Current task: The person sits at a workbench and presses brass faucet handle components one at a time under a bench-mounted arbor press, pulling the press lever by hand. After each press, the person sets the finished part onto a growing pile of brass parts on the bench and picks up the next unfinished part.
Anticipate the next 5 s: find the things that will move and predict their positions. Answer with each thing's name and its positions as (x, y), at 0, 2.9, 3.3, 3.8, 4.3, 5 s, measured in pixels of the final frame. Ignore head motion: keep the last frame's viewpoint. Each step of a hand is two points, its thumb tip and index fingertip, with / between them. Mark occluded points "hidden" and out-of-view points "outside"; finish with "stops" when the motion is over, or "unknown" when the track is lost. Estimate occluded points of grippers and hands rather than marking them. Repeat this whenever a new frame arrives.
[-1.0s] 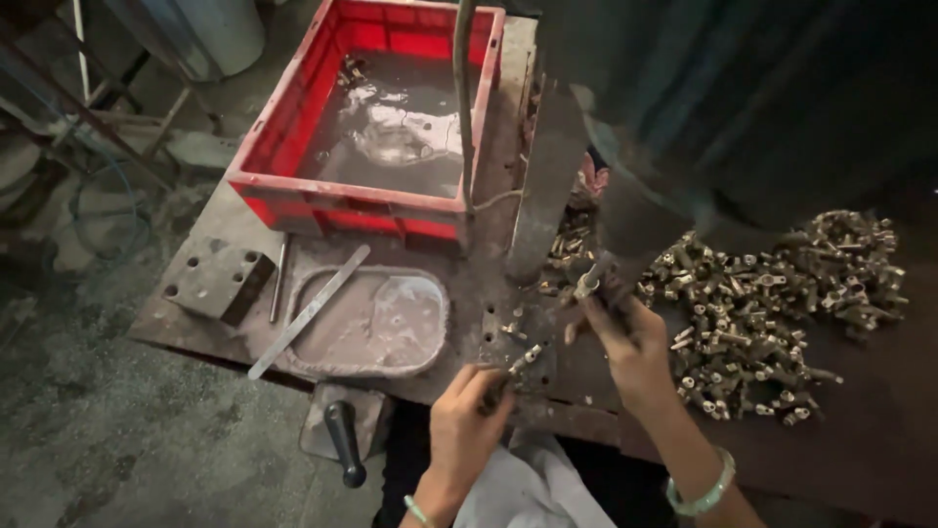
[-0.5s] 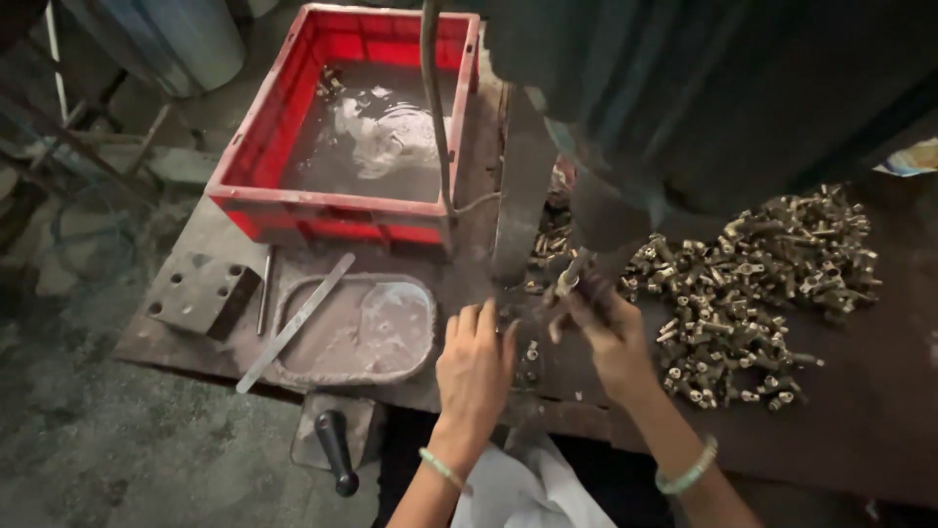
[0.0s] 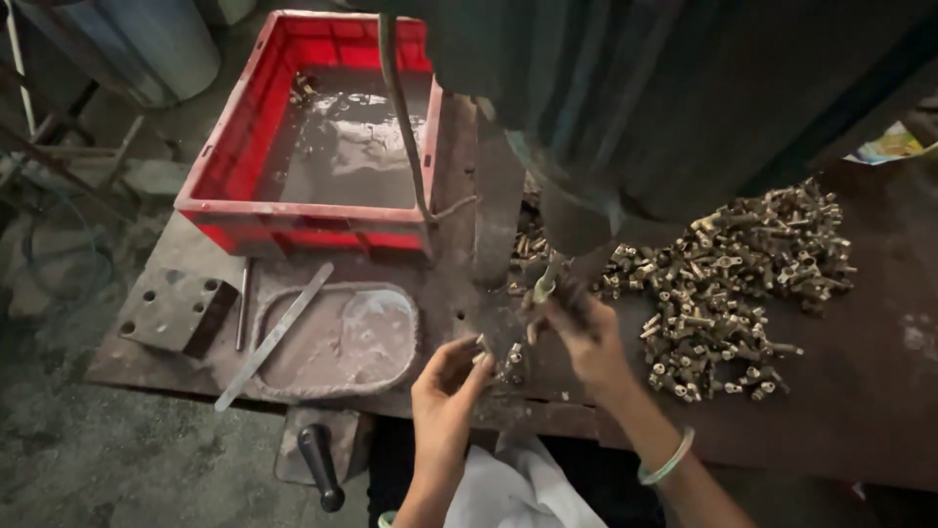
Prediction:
dark rag: (572, 293) hidden (529, 332) (595, 294) (568, 277) (580, 280)
brass valve body: (514, 358) (514, 358) (507, 350) (573, 275) (537, 273) (552, 273)
small brass-tipped pin tool: (478, 349) (500, 323) stops
right hand: (548, 303)/(535, 296) (740, 364)/(735, 350) (543, 357)/(526, 342) (574, 307)/(567, 297) (547, 294)/(544, 290) (561, 294)/(557, 278)

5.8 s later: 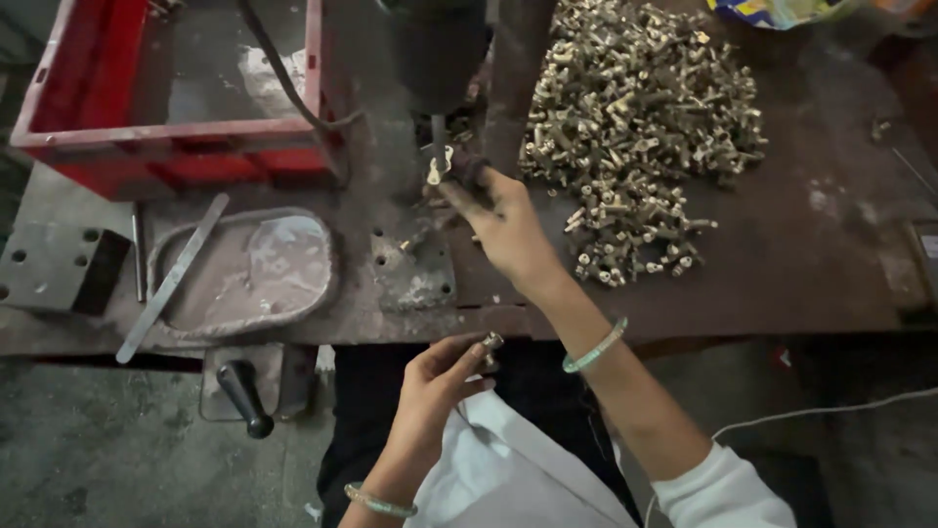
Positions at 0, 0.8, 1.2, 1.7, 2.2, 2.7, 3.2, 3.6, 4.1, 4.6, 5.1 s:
dark rag: (467, 170) (471, 166) (471, 161) (473, 160) (468, 169) (477, 168) (468, 166) (465, 164) (470, 161) (473, 168) (481, 188)
brass valve body: (438, 166) (446, 177) (448, 172) (449, 170) (445, 177) (451, 171) (443, 179) (442, 176) (447, 169) (451, 175) (457, 183)
brass valve body: (490, 346) hidden hidden (451, 251) (411, 269) (433, 297) (457, 325) hidden hidden hidden (368, 262)
left hand: (477, 347)/(489, 338) (455, 291)/(456, 263) (427, 296)/(435, 252) (438, 301)/(450, 260) (505, 269)/(508, 253) (464, 278)/(465, 252) (444, 316)/(447, 303) (433, 305)/(442, 268) (426, 296)/(437, 255) (430, 276)/(431, 254) (327, 305)/(335, 290)
right hand: (445, 187)/(435, 172) (465, 191)/(450, 184) (459, 189)/(448, 185) (459, 192)/(444, 180) (457, 193)/(443, 184) (463, 193)/(447, 180) (456, 194)/(439, 181) (455, 193)/(439, 184) (457, 192)/(445, 185) (461, 193)/(447, 184) (454, 209)/(448, 198)

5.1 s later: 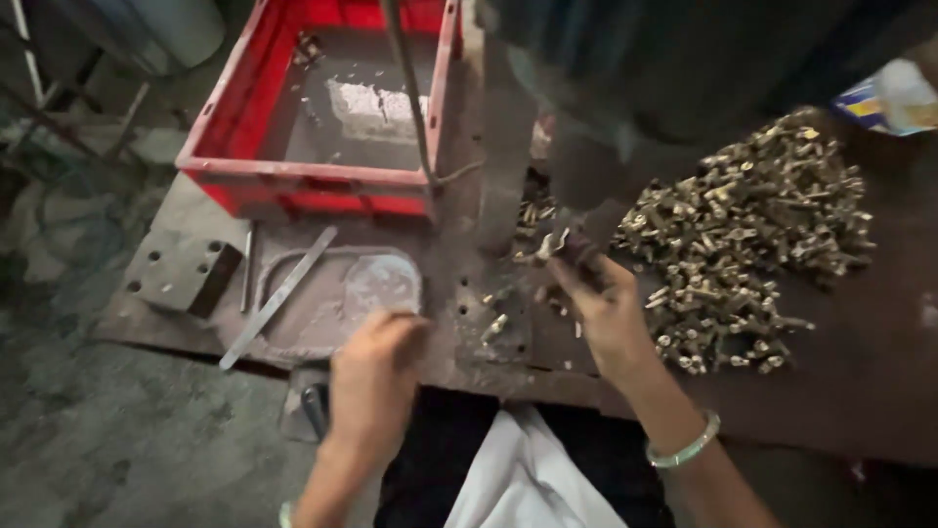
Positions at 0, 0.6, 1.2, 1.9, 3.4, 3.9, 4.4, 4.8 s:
dark rag: (582, 257) (580, 257) (577, 253) (581, 250) (572, 273) (565, 351) (574, 264) (579, 249)
brass valve body: (495, 327) (495, 327) (495, 327) (495, 327) (495, 327) (495, 327) (549, 221) (567, 213)
small brass plug: hidden (403, 314) (485, 336) hidden hidden hidden hidden hidden
left hand: (422, 346)/(432, 333) (391, 324)/(393, 311) (484, 360)/(477, 346) (493, 313)/(503, 286) (519, 282)/(542, 244) (444, 334)/(451, 321) (538, 282)/(534, 245) (535, 267)/(535, 242)
right hand: (553, 273)/(547, 261) (554, 271)/(543, 256) (552, 263)/(543, 250) (556, 261)/(545, 251) (554, 296)/(549, 284) (549, 371)/(554, 358) (551, 279)/(543, 258) (556, 255)/(547, 242)

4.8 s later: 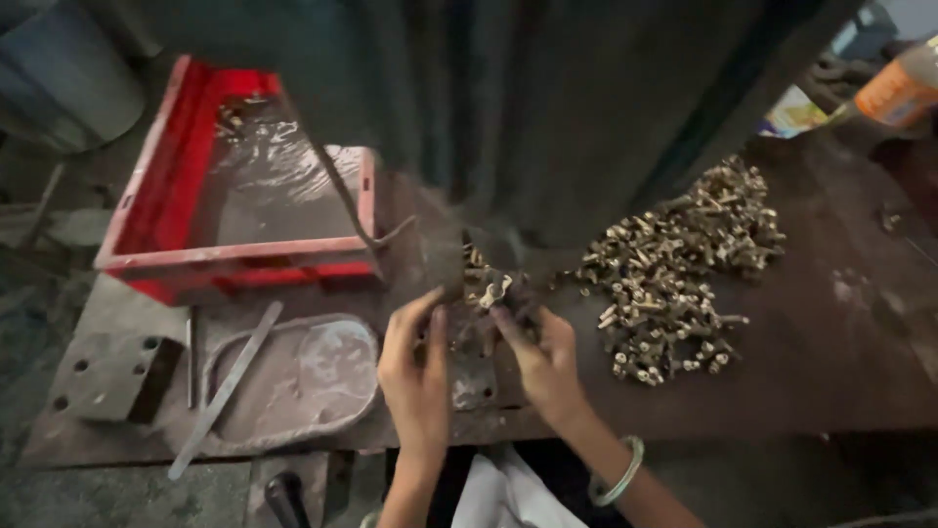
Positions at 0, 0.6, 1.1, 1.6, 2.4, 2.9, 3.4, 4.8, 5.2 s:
dark rag: (520, 305) (534, 296) (522, 282) (516, 280) (520, 297) stops
brass valve body: hidden (587, 398) hidden hidden (448, 374) stops
small brass plug: hidden hidden hidden hidden hidden (393, 386) (459, 386) hidden hidden
small brass-tipped pin tool: (445, 343) (445, 343) (445, 343) (445, 343) (445, 343) (445, 343) (445, 343) (449, 379) (451, 334)
left hand: (479, 334)/(475, 309) (566, 399)/(568, 379) (477, 416)/(493, 376) (474, 384)/(479, 355) (331, 409)/(346, 388) (381, 407)/(384, 396) (460, 413)/(452, 398) (441, 391)/(427, 362) (445, 345)/(424, 300)

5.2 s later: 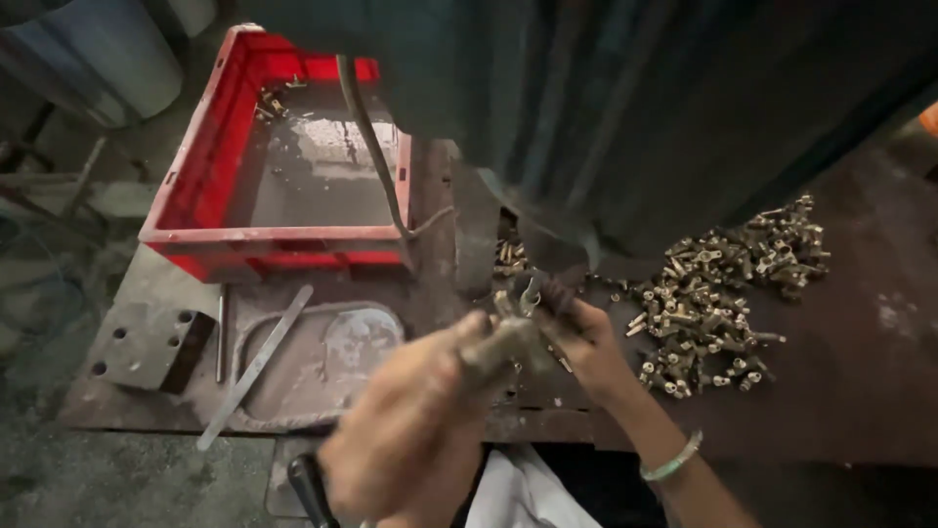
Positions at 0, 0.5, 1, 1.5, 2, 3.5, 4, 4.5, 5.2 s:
dark rag: (557, 302) (564, 300) (556, 307) (556, 340) (522, 359) (555, 291) (553, 287) (558, 298) (551, 302)
brass valve body: (529, 298) (534, 290) (525, 295) (524, 340) hidden hidden hidden hidden hidden
brass valve body: (478, 371) (478, 371) (478, 371) hidden hidden (525, 293) (526, 290) (530, 291) (524, 298)
brass valve body: hidden hidden hidden hidden hidden (543, 405) (511, 385) (487, 371) (479, 374)
small brass-tipped pin tool: (501, 334) (481, 322) (468, 314) hidden hidden (471, 346) stops
left hand: (492, 344)/(478, 297) (472, 364)/(475, 333) (471, 340)/(451, 303) (482, 369)/(486, 337) (398, 335)/(395, 305) (543, 412)/(548, 386) (490, 386)/(493, 356) (482, 413)/(491, 399) (372, 391)/(374, 378)
right hand: (541, 320)/(530, 303) (538, 315)/(525, 299) (530, 318)/(521, 305) (537, 371)/(540, 365) (551, 395)/(536, 385) (543, 317)/(525, 305) (540, 313)/(523, 297) (533, 315)/(524, 299) (528, 320)/(516, 313)

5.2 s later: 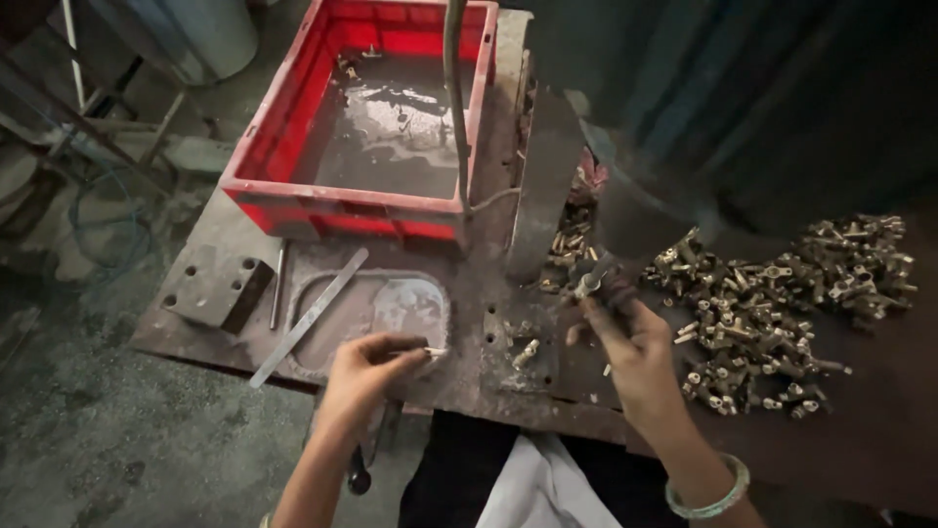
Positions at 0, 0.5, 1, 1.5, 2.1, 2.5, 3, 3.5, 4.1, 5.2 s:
dark rag: (617, 290) (615, 293) (618, 286) (622, 288) (610, 314) (617, 295) (598, 359) (545, 332) (618, 299) (600, 262)
brass valve body: (589, 283) (588, 283) (589, 276) (593, 281) (591, 285) (587, 290) (571, 345) hidden hidden hidden
brass valve body: (525, 353) (525, 353) (525, 353) (525, 353) (525, 353) (525, 353) hidden hidden (601, 282) (598, 270)
small brass plug: (435, 352) (514, 365) hidden hidden hidden hidden hidden hidden hidden hidden
small brass-tipped pin tool: (516, 326) (516, 326) (517, 344) (519, 364) (534, 322) (549, 276) hidden hidden hidden (539, 316)
left hand: (420, 355)/(422, 344) (511, 384)/(507, 374) (519, 341)/(523, 306) (518, 369)/(510, 340) (558, 328)/(572, 289) (532, 308)/(523, 254) (532, 354)/(538, 328) (470, 318)/(472, 288) (591, 307)/(565, 262) (602, 381)/(595, 345)
right hand: (591, 305)/(578, 298) (592, 303)/(581, 292) (593, 298)/(580, 287) (594, 304)/(583, 294) (589, 327)/(580, 310) (588, 315)/(578, 298) (583, 369)/(582, 362) (570, 368)/(553, 357) (595, 308)/(592, 295) (548, 292)/(574, 302)

